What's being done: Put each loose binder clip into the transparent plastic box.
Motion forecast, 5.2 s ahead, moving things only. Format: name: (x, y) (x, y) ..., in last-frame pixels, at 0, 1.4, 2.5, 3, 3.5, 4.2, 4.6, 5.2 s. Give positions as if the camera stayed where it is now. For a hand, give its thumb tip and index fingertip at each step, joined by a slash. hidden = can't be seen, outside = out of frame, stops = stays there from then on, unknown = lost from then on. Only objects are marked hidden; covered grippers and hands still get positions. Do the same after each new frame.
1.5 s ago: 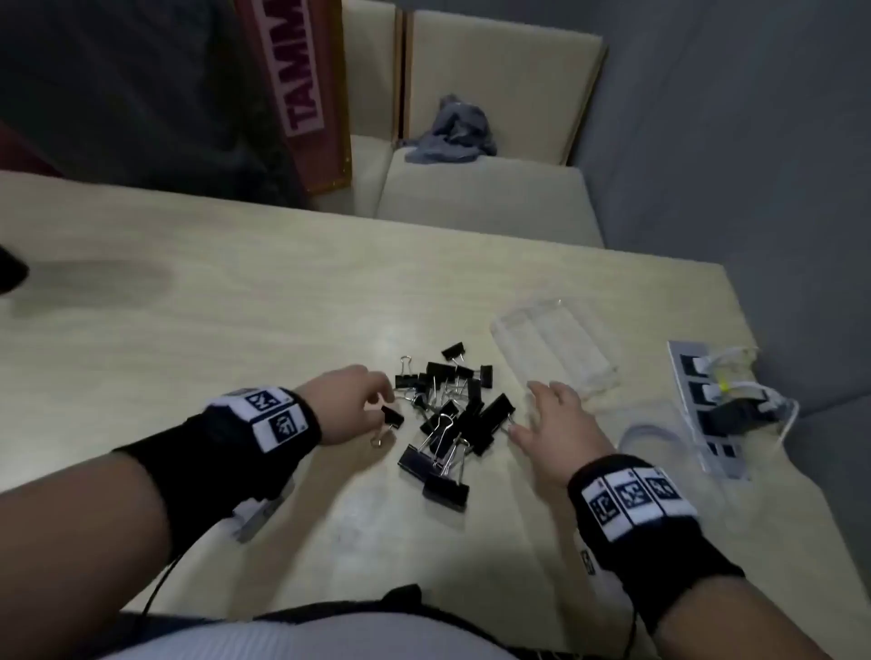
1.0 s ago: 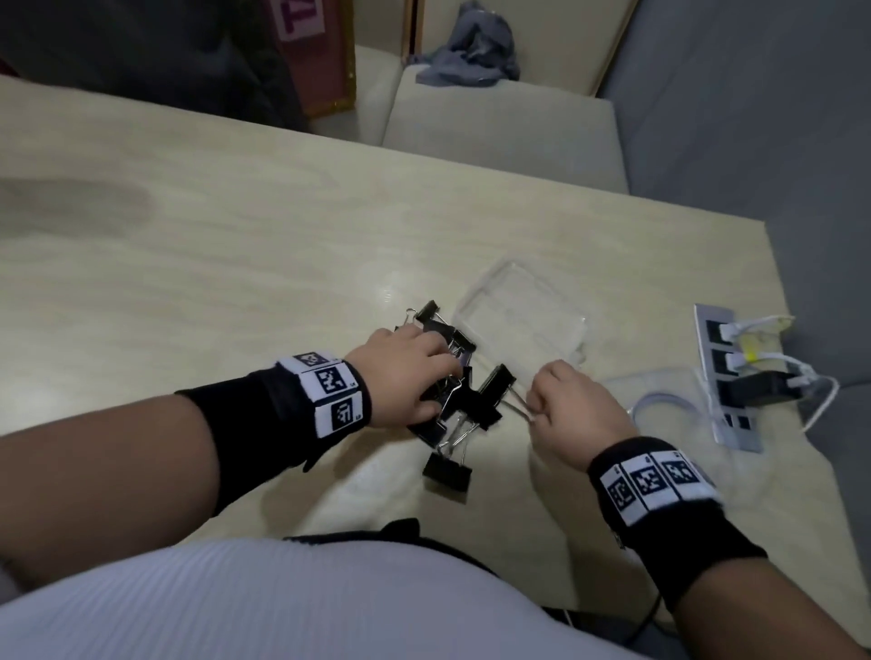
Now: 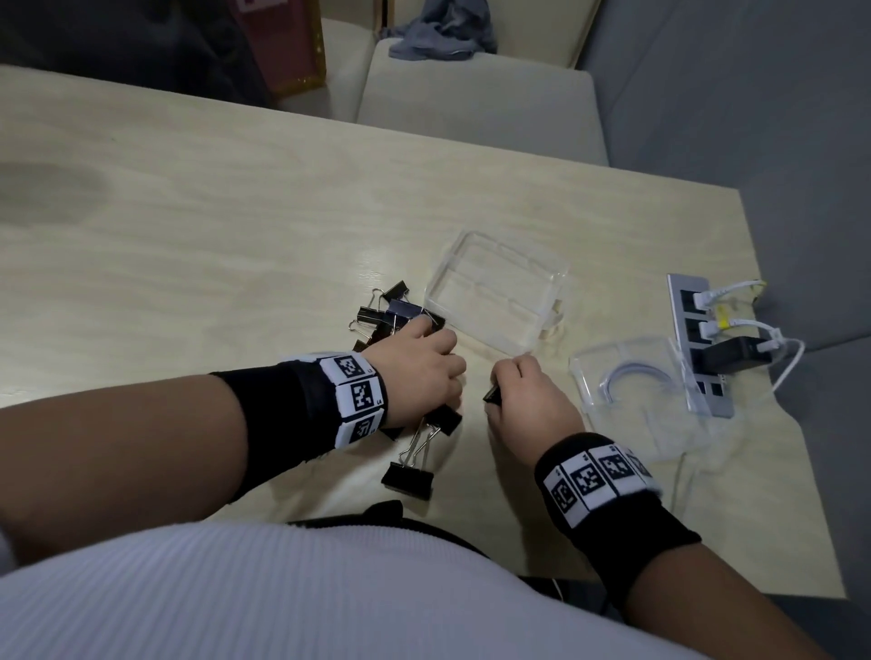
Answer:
large black binder clip: (493, 395) (534, 339) (505, 357) (505, 357) hidden hidden hidden hidden
large black binder clip: (444, 419) (461, 316) (444, 321) stops
large black binder clip: (408, 480) (408, 480) (479, 434) (499, 422) (514, 357) hidden hidden hidden
large black binder clip: (387, 406) (387, 406) (374, 443) (376, 423) (384, 420) (439, 397) (446, 396) (466, 387)
large black binder clip: hidden hidden hidden hidden hidden (457, 350) (463, 346) (448, 333)
left hand: (422, 398)/(428, 397) (463, 307)/(463, 292) (374, 438)/(391, 405) (372, 427)/(409, 405) (393, 397)/(394, 381) (424, 343)/(441, 351) (438, 341)/(447, 329) (449, 348)/(464, 321)
right hand: (492, 401)/(499, 383) (519, 332)/(549, 351) (489, 438)/(482, 416) (477, 405)/(504, 390) (525, 325)/(543, 320) (464, 352)/(463, 337) (443, 370)/(465, 342) (468, 356)/(450, 347)

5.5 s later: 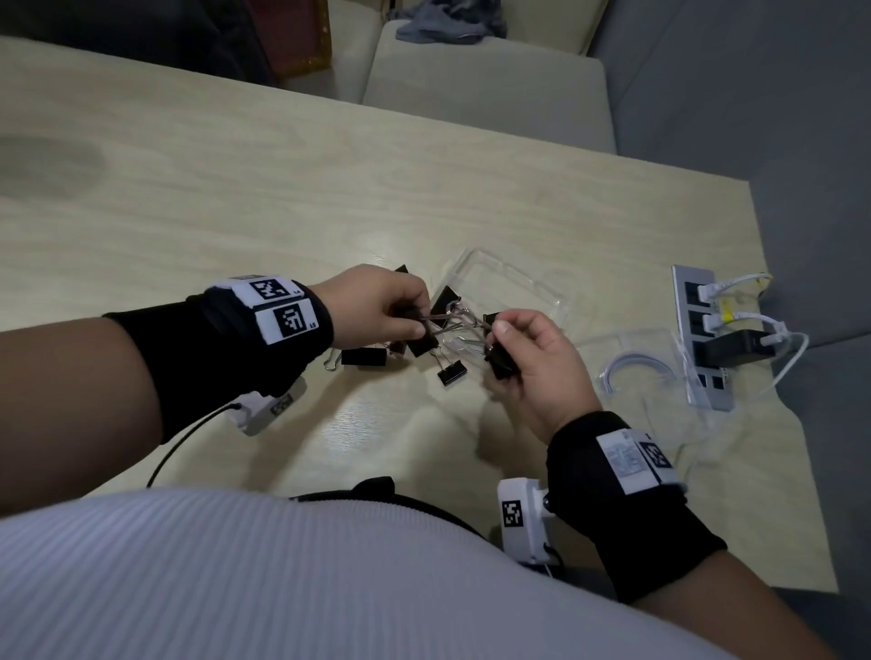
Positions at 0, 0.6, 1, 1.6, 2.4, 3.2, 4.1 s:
large black binder clip: (501, 358) (515, 347) (500, 348) (511, 343) (525, 337) stops
large black binder clip: (421, 339) (463, 305) (457, 311) (448, 314) (450, 301) stops
large black binder clip: (363, 357) (363, 357) (363, 357) (363, 357) (366, 366) (461, 276) (460, 305)
left hand: (422, 330)/(423, 323) (448, 297)/(471, 272) (433, 305)/(466, 290) (433, 305)/(461, 291) (358, 378)/(359, 351) (463, 286)/(447, 284) (380, 301)/(389, 282)
right hand: (492, 323)/(495, 321) (526, 336)/(540, 314) (512, 333)/(490, 326) (508, 341)/(504, 325) (442, 376)/(438, 349) (495, 304)/(483, 302) (510, 344)/(499, 323)

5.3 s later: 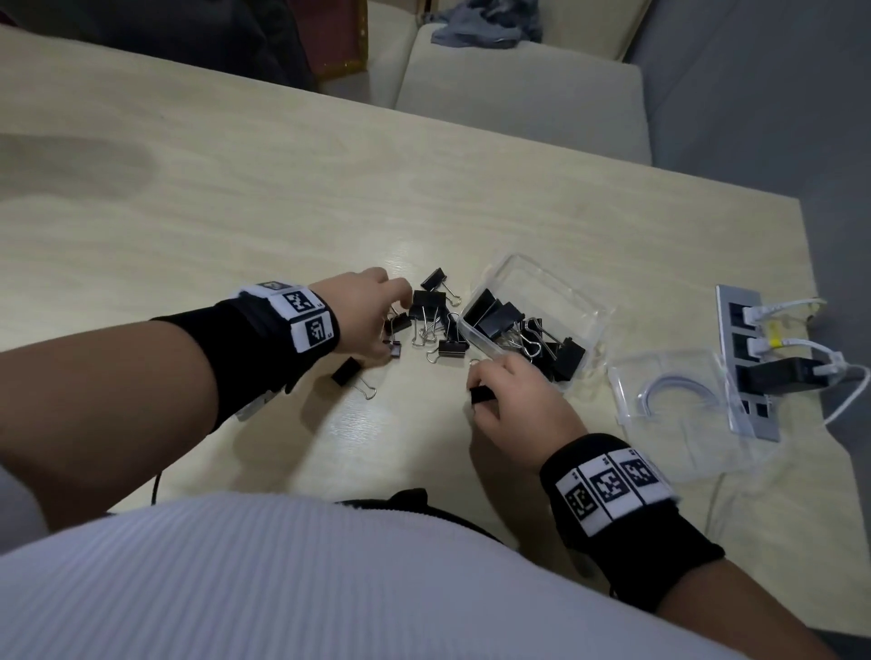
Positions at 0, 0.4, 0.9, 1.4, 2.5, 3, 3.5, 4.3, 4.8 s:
small black binder clip: (482, 395) (503, 360) (548, 264) (543, 285) stops
small black binder clip: (399, 323) (408, 326) (504, 260) (536, 262) stops
small black binder clip: (453, 348) (453, 348) (453, 348) hidden (569, 287) (584, 311) stops
small black binder clip: hidden hidden (412, 316) (411, 316) (499, 257) (560, 304) stops
small black binder clip: hidden (463, 342) (463, 342) (463, 342) (463, 342) (459, 345) (473, 367) (493, 401) (551, 307)
small black binder clip: hidden hidden hidden hidden (398, 334) (392, 340) (392, 330) (517, 279) (517, 279)
left hand: (389, 356)/(402, 309) (401, 335)/(409, 331) (489, 251)/(491, 248) (403, 334)/(428, 299) (500, 257)/(500, 231) (381, 361)/(398, 323) (388, 350)/(394, 323) (495, 264)/(500, 237) (359, 398)/(363, 335)
right hand: (478, 403)/(471, 388) (494, 369)/(491, 351) (534, 318)/(553, 286) (464, 405)/(443, 370) (555, 283)/(568, 268) (468, 381)/(446, 334) (485, 393)/(475, 372) (508, 412)/(504, 390) (533, 303)/(540, 292)

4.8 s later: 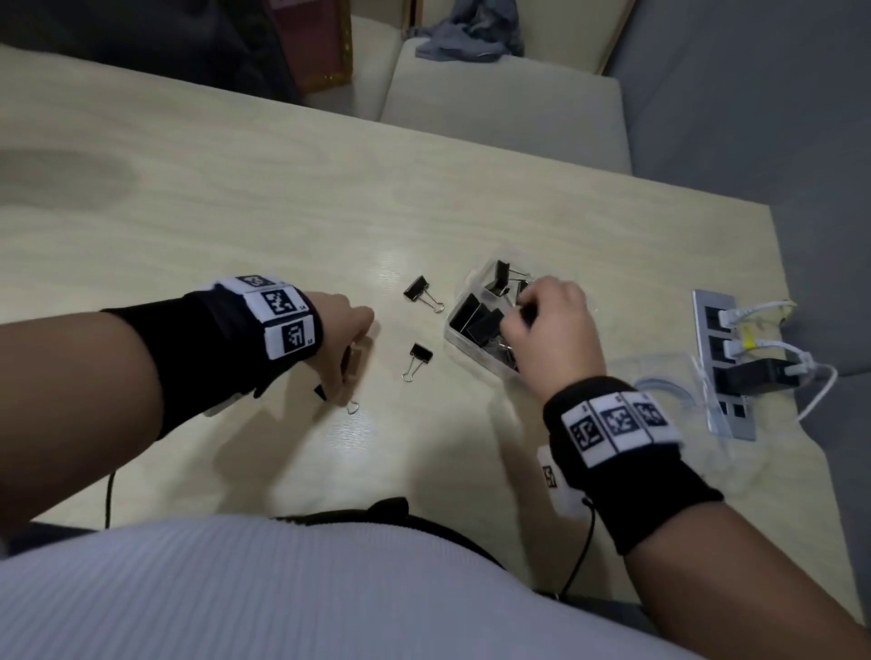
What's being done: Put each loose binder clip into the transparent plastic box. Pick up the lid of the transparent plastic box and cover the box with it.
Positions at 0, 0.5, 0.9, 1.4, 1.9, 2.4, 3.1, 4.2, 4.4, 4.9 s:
transparent plastic box: (510, 324) (510, 324) (510, 324) (510, 324) (514, 327) (488, 334) (491, 340) (483, 339) (481, 339) (484, 346)
transparent lid with handle: (663, 403) (663, 403) (663, 403) (663, 403) (663, 403) (663, 403) (663, 403) (663, 403) (663, 403) (647, 419)
small black binder clip: (421, 354) (414, 356) (448, 402) (551, 304) (594, 275) (594, 275) (592, 273) (533, 288) (510, 302) hidden
large black binder clip: (324, 391) (359, 372) (380, 356) (475, 256) (487, 330) stops
small black binder clip: (416, 288) (416, 288) (416, 288) (412, 293) (408, 296) (405, 299) (454, 268) hidden hidden hidden
left hand: (341, 406)/(346, 343) (357, 382)/(362, 356) (375, 385)/(372, 358) (476, 288)/(472, 269) (448, 270)/(467, 257) (402, 304)/(406, 284) (461, 280)/(459, 259) (459, 343)/(459, 291) (454, 352)/(457, 290) (448, 389)/(461, 292)
right hand: (512, 309)/(518, 298) (438, 388)/(407, 353) (471, 400)/(457, 388) (534, 305)/(545, 281) (523, 347)/(537, 328) (512, 342)/(516, 335) (600, 336)/(584, 284) (535, 297)/(529, 273) (518, 309)/(506, 287) (575, 405)/(645, 359)

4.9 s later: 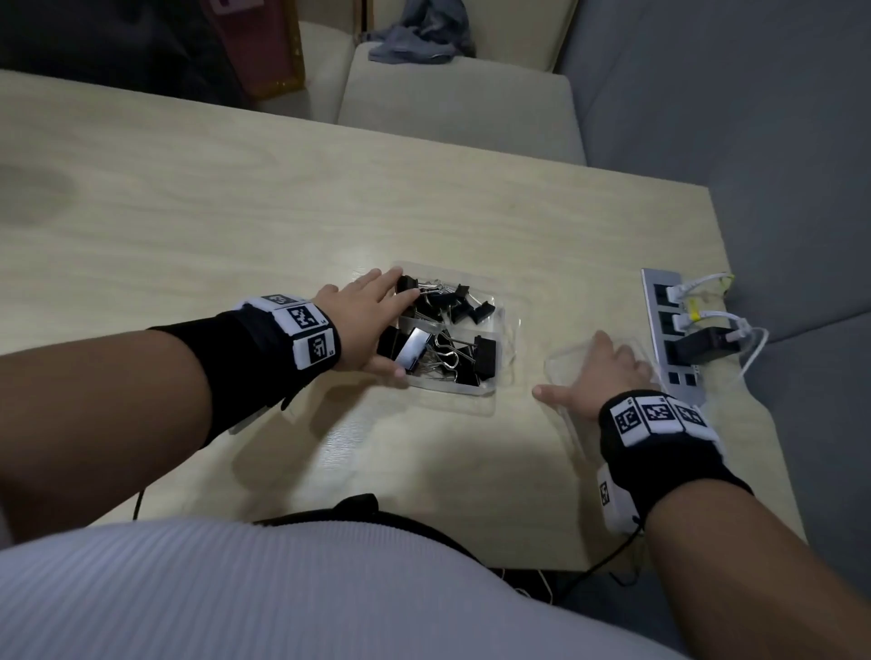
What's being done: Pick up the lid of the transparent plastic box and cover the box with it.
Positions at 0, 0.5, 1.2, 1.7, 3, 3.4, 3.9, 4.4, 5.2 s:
transparent lid with handle: (592, 388) (580, 384) (445, 276) (468, 222) (448, 317) (438, 320) stops
left hand: (408, 379)/(416, 284) (390, 363)/(380, 261) (434, 258)/(433, 239) (409, 208)/(411, 201) (405, 278)/(400, 259) (393, 307)/(376, 276) (380, 295)/(364, 309) (382, 299)/(363, 302) (376, 298)/(370, 316)
right hand: (535, 386)/(600, 337) (543, 363)/(576, 347) (438, 368)/(437, 339) (527, 264)/(543, 242) (527, 276)/(518, 290) (507, 305)/(517, 292) (503, 324)/(508, 307) (503, 330)/(507, 307) (489, 319)/(506, 300)

